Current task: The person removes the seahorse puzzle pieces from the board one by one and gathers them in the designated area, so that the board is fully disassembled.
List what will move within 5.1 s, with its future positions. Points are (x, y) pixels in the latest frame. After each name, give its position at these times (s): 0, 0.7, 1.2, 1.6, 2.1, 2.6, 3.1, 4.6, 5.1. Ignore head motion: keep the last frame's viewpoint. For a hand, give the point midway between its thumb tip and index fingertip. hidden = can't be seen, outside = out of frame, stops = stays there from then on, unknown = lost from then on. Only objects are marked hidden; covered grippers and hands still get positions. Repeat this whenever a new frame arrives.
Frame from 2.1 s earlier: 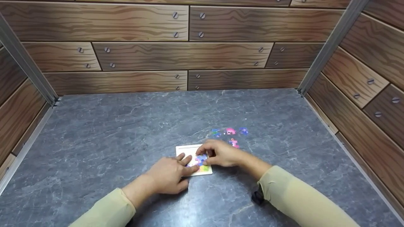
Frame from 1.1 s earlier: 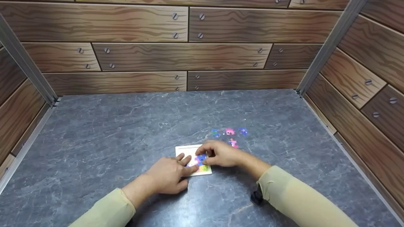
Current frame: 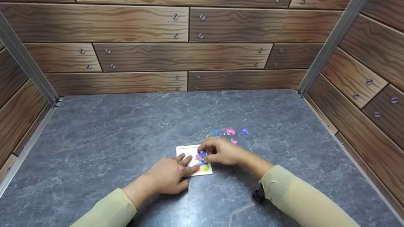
blue and pink puzzle piece: (201, 156) (210, 149) (220, 146) (227, 144) (236, 143) (243, 142) (247, 142) stops
right hand: (207, 158) (216, 151) (225, 148) (233, 147) (241, 145) (249, 144) (252, 144) stops

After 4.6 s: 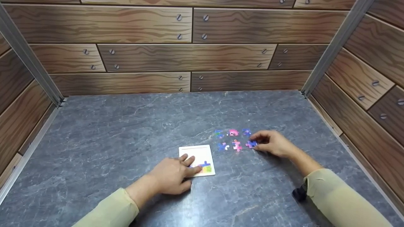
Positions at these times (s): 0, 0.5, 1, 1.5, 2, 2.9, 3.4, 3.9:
left hand: (203, 175) (203, 174) (203, 175) (203, 175) (203, 173) (191, 167) stops
right hand: (256, 146) (257, 146) (256, 146) (257, 145) (252, 142) (208, 157) (199, 166) (198, 167)

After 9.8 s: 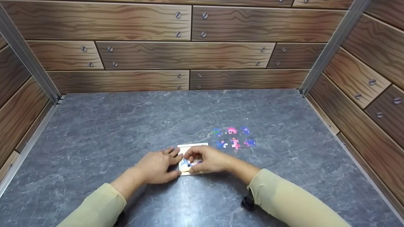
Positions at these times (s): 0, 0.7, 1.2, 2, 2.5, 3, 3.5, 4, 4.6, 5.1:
yellow and blue puzzle piece: (186, 165) (186, 166) (187, 163) (189, 161) (200, 156) (211, 154) (219, 157) (225, 159) stops
right hand: (194, 167) (195, 168) (195, 165) (199, 163) (209, 158) (219, 157) (227, 160) (233, 162) stops

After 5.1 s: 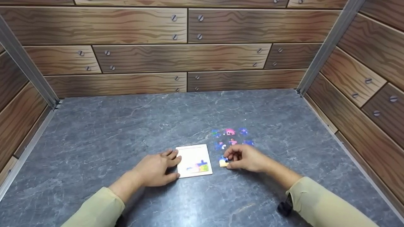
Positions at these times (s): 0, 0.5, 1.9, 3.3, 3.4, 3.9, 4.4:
right hand: (231, 165) (231, 165) (230, 164) (203, 165) (203, 166) stops

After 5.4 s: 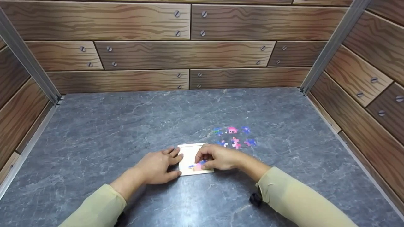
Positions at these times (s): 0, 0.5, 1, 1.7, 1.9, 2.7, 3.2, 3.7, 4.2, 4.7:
left hand: (189, 166) (189, 165) (189, 165) (191, 172) (192, 176) stops

